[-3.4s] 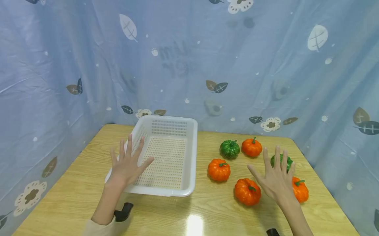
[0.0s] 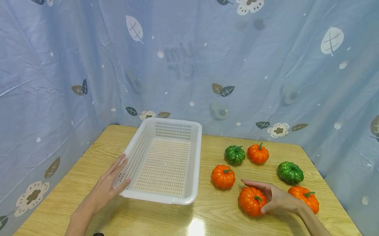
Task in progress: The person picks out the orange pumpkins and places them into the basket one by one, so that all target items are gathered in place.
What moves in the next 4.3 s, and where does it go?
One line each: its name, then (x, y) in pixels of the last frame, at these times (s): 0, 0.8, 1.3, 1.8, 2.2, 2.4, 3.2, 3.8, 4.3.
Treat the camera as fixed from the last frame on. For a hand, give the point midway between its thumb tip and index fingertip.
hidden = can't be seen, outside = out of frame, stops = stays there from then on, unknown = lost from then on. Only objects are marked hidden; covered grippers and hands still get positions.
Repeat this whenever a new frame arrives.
orange pumpkin: hidden (254, 203) (257, 195) (253, 185) (246, 175) (238, 166) (206, 143) (184, 129) (166, 126)

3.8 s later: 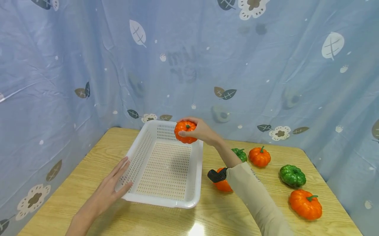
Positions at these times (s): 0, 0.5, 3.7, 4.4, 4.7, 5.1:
orange pumpkin: (186, 132) (168, 128) (161, 144) stops
right hand: (179, 129) (161, 125) unknown

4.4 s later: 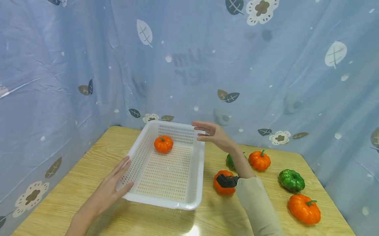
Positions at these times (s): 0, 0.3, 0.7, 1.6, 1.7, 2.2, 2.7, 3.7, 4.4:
orange pumpkin: (225, 183) (225, 183) (225, 183) (225, 183) (225, 183) (226, 189) (225, 189) (219, 166) (178, 159)
right hand: (196, 131) (208, 142) (223, 161) (238, 174) (236, 176) (230, 186) (221, 188) (213, 165) (173, 159)

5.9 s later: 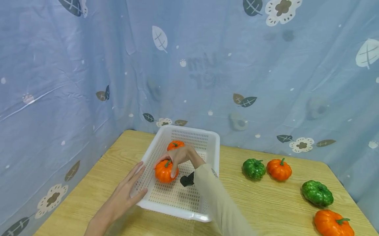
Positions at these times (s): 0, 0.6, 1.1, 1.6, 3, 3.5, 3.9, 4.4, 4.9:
orange pumpkin: hidden hidden (166, 177) (165, 181) hidden hidden (160, 191) stops

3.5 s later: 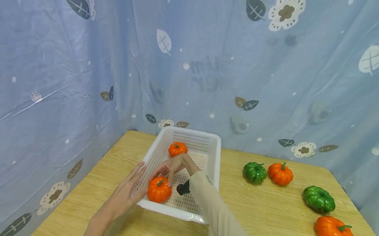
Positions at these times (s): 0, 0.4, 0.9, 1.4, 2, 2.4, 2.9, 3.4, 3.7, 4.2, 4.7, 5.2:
orange pumpkin: (333, 229) (333, 229) (333, 229) (333, 229) (333, 229) (333, 229) (333, 229) outside outside outside (312, 227) (287, 204)

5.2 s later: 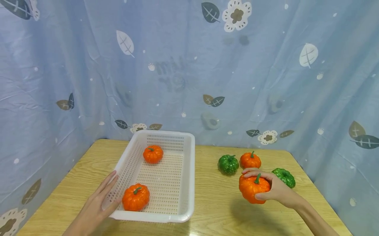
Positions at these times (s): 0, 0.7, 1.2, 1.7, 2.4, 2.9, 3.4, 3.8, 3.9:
orange pumpkin: (255, 188) (217, 177) (184, 177) (169, 185) (165, 193) (167, 196) (169, 199) stops
right hand: (251, 187) (214, 178) (181, 179) (164, 187) (163, 196) (167, 200) (170, 204) stops

